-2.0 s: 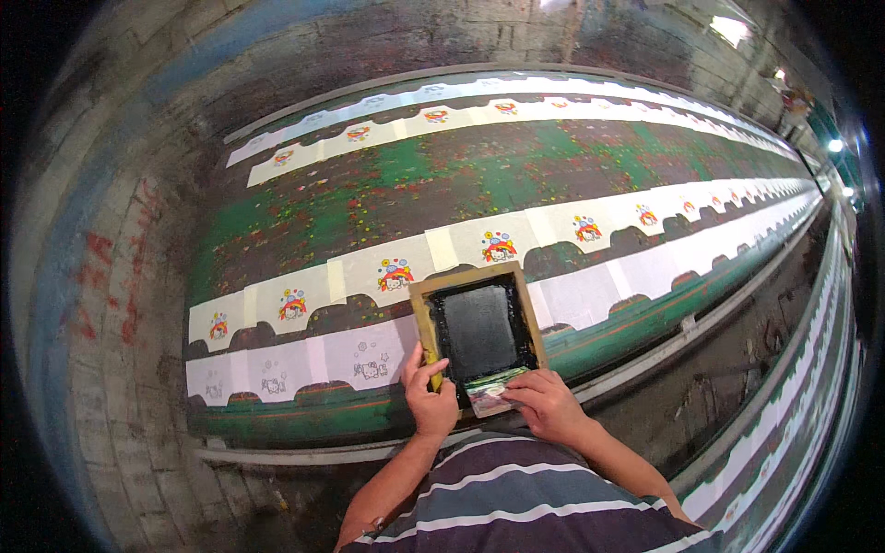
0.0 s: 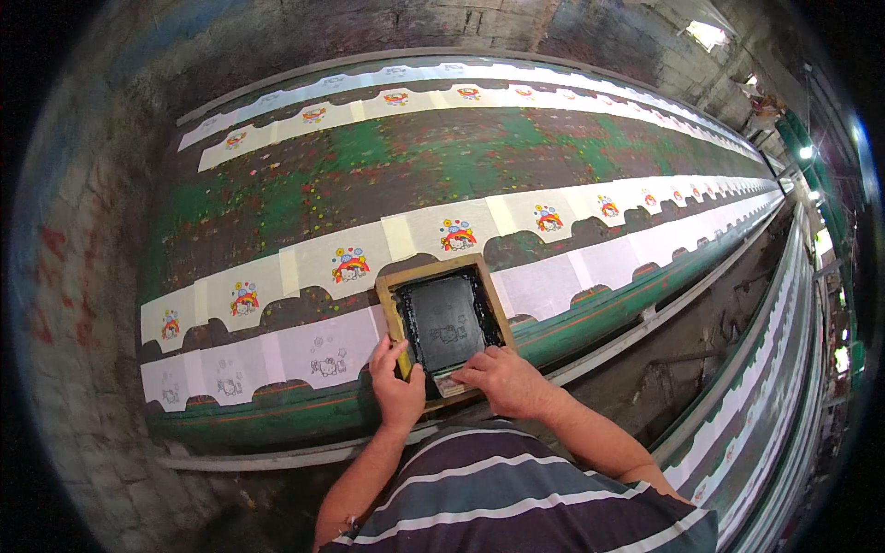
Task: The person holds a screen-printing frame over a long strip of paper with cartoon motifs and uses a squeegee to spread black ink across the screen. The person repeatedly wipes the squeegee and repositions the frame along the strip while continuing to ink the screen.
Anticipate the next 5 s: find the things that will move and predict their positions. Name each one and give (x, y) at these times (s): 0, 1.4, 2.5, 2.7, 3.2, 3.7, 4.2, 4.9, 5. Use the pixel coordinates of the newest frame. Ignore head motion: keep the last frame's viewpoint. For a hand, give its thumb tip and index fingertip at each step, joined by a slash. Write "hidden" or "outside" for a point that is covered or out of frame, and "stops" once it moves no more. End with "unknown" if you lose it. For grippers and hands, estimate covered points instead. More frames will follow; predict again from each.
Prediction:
wooden screen-printing frame: (445, 329) (535, 294) (542, 299) (539, 296) (533, 293) (583, 274) (602, 268) stops
small ink-stained squeegee: (456, 380) (561, 339) (529, 261) (540, 295) (559, 340) (616, 313) (634, 301) (626, 296) (614, 272)
left hand: (412, 367)/(405, 344) (507, 335)/(509, 318) (512, 337)/(515, 321) (512, 337)/(515, 321) (506, 338)/(508, 321) (561, 313)/(564, 299) (584, 304)/(588, 291) stops
right hand: (484, 389)/(459, 374) (580, 347)/(567, 337) (555, 267)/(533, 260) (562, 301)/(544, 293) (577, 348)/(566, 334) (628, 325)/(624, 312) (649, 310)/(642, 299) (640, 294)/(627, 291) (630, 272)/(616, 269)

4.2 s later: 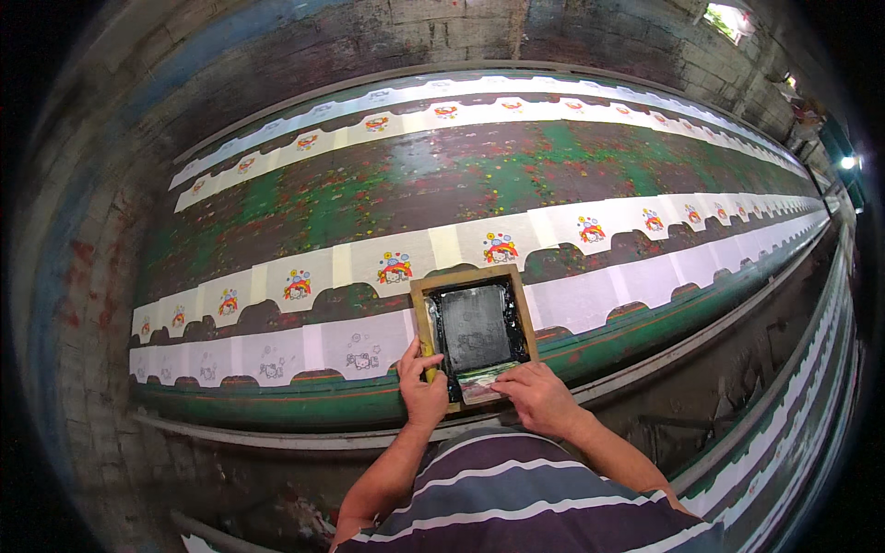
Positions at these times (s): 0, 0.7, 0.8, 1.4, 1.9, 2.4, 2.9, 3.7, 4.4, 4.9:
wooden screen-printing frame: (474, 333) (478, 338) (478, 339) (479, 340) (477, 336) (498, 327) (572, 310) stops
small ink-stained squeegee: (487, 386) (490, 375) (482, 342) (474, 328) (479, 387) (511, 381) (593, 359) (587, 356) (566, 275) (587, 345)
left hand: (438, 373)/(440, 360) (442, 372)/(443, 359) (440, 369)/(441, 358) (440, 370)/(441, 358) (445, 373)/(445, 359) (462, 370)/(465, 352) (540, 348)/(545, 333) (541, 350)/(545, 335) (541, 344)/(538, 326) (544, 348)/(541, 327)
right hand: (514, 400)/(497, 386) (514, 376)/(497, 368) (506, 344)/(488, 338) (493, 335)/(475, 325) (500, 395)/(482, 382) (537, 395)/(524, 379) (612, 371)/(603, 359) (606, 361)/(594, 353) (584, 281)/(567, 274) (606, 349)/(590, 341)

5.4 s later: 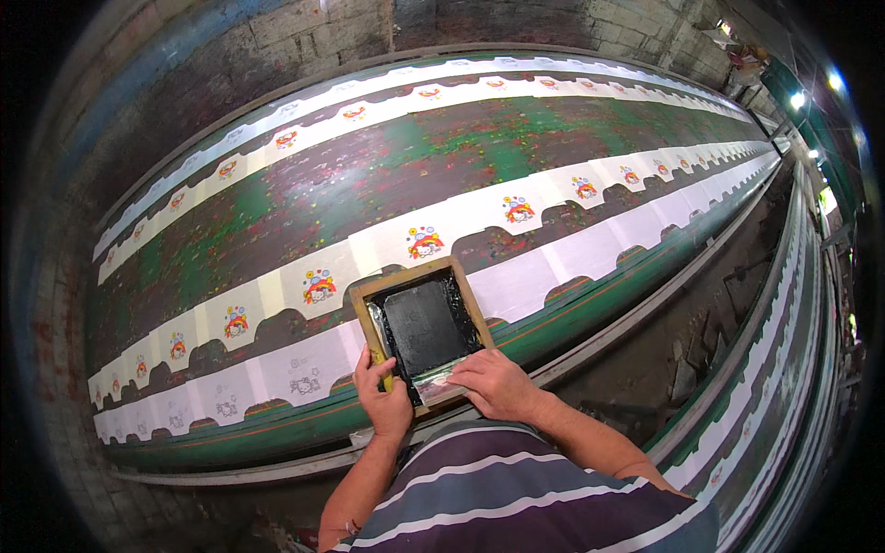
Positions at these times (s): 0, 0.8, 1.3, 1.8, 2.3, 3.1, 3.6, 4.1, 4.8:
wooden screen-printing frame: (422, 333) (510, 296) (512, 299) (517, 301) (515, 298) (561, 270) (585, 261) stops
small ink-stained squeegee: (442, 384) (536, 341) (530, 326) (500, 270) (530, 339) (591, 312) (615, 293) (612, 297) (573, 227)
left hand: (396, 380)/(392, 362) (485, 343)/(483, 326) (486, 340)/(485, 324) (484, 337)/(477, 318) (486, 337)/(477, 316) (541, 317)/(541, 298) (569, 301)/(569, 284) (569, 302)/(568, 286) (566, 297)/(563, 280)
right hand: (470, 393)/(453, 380) (559, 347)/(545, 338) (552, 323)/(534, 321) (520, 272)/(501, 267) (551, 342)/(533, 335) (610, 317)/(600, 307) (634, 296)/(626, 289) (627, 301)/(616, 294) (590, 229)/(574, 224)

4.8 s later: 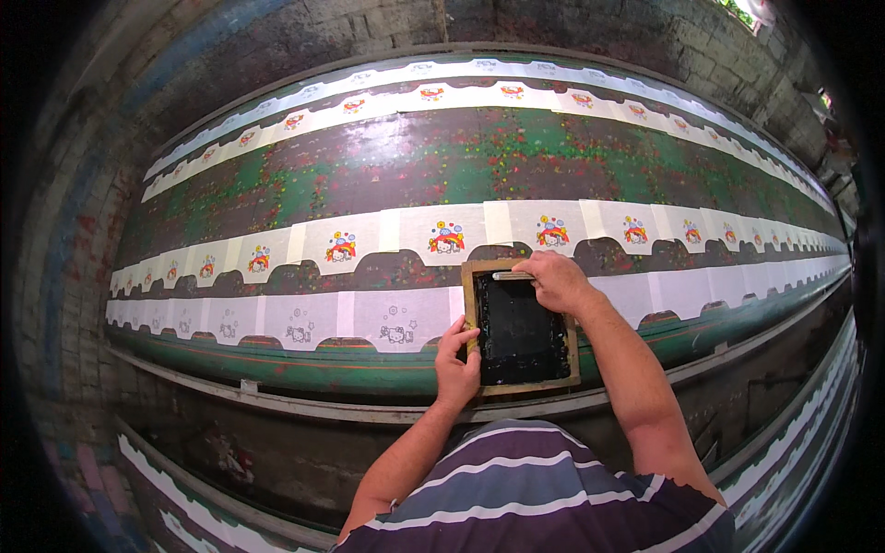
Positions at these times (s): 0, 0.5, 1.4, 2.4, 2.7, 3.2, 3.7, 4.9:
wooden screen-printing frame: (520, 325) (518, 324) (576, 311) (607, 312) (609, 313) (610, 316) (608, 313) (673, 300)
small ink-stained squeegee: (516, 275) (513, 344) (579, 366) (611, 358) (609, 311) (605, 295) (609, 360) (686, 343)
left hand: (475, 350)/(476, 331) (475, 350)/(478, 336) (538, 350)/(543, 333) (574, 346)/(578, 329) (574, 345)/(578, 329) (573, 342)/(577, 330) (576, 346)/(579, 324) (649, 332)/(654, 318)
right hand: (537, 284)/(518, 272) (538, 352)/(518, 341) (601, 382)/(596, 363) (633, 364)/(623, 356) (632, 314)/(617, 309) (626, 300)/(609, 293) (630, 368)/(620, 355) (704, 351)/(701, 340)

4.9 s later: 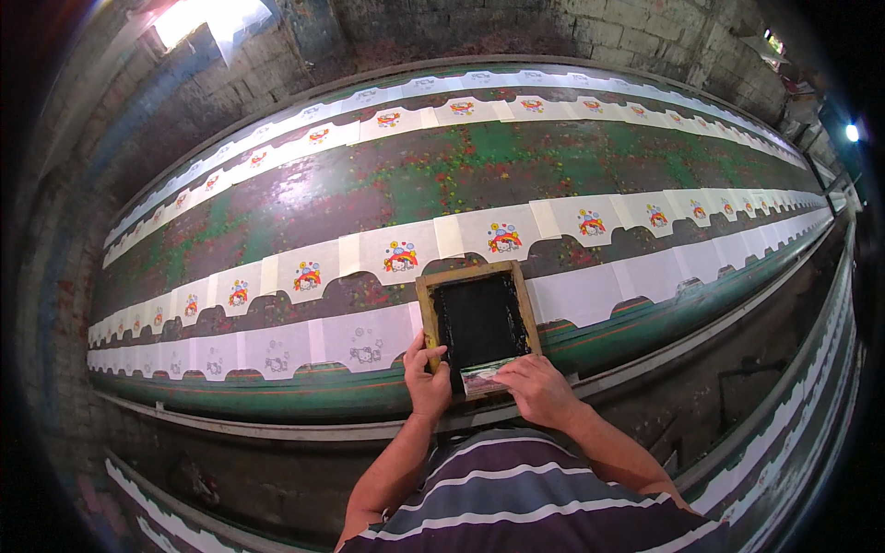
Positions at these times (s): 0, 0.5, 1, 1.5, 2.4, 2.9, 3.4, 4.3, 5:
wooden screen-printing frame: (478, 326) (479, 328) (484, 333) (480, 333) (485, 325) (570, 307) (578, 305) stops
small ink-stained squeegee: (488, 380) (490, 375) (473, 290) (477, 341) (501, 385) (501, 385) (589, 357) (568, 273) (584, 347)
left hand: (443, 366)/(443, 351) (446, 366)/(446, 351) (441, 360)/(441, 344) (440, 363)/(440, 345) (451, 367)/(453, 350) (536, 347)/(539, 331) (547, 341)/(549, 327) (543, 339)/(543, 323) (545, 338)/(542, 318)
right hand: (512, 392)/(498, 379) (510, 379)/(494, 372) (489, 295)/(473, 288) (498, 346)/(478, 338) (553, 444)/(533, 431) (628, 394)/(625, 388) (611, 374)/(603, 358) (589, 275)/(573, 269) (605, 348)/(589, 340)

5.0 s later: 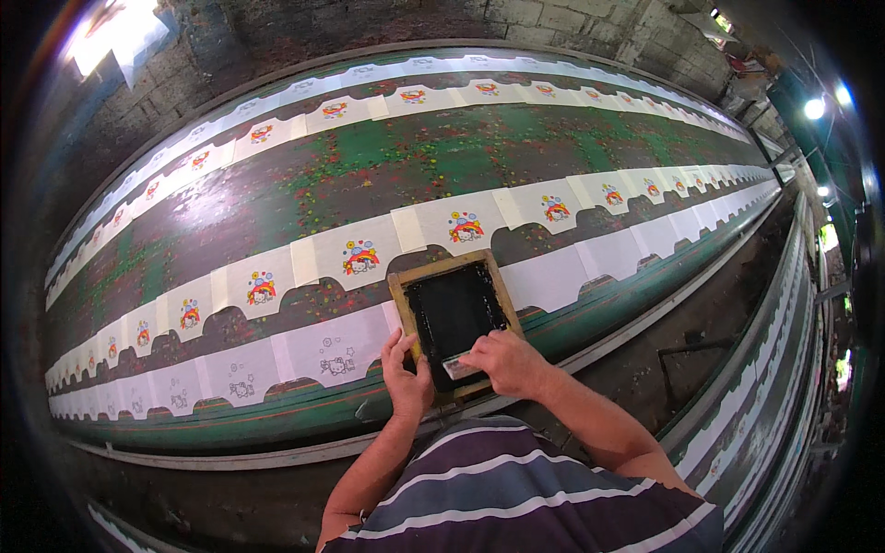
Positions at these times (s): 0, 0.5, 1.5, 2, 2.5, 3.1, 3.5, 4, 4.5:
wooden screen-printing frame: (456, 324) (456, 321) (542, 289) (540, 290) (544, 293) (541, 293) (538, 291) (542, 288) (599, 265)
small ink-stained squeegee: (466, 365) (476, 376) (557, 340) (553, 334) (541, 278) (533, 293) (554, 339) (557, 337) (616, 307)
left hand: (421, 358)/(415, 338) (423, 365)/(423, 344) (515, 330)/(518, 314) (514, 332)/(517, 316) (517, 332)/(520, 315) (510, 327)/(510, 315) (514, 327)/(502, 307) (515, 331)/(518, 312) (578, 302)/(581, 285)
right hand: (487, 369)/(465, 361) (506, 373)/(508, 349) (584, 356)/(578, 338) (579, 336)/(566, 328) (565, 278)/(549, 273) (559, 294)/(540, 289) (577, 339)/(562, 331) (592, 338)/(581, 327) (641, 312)/(634, 302)

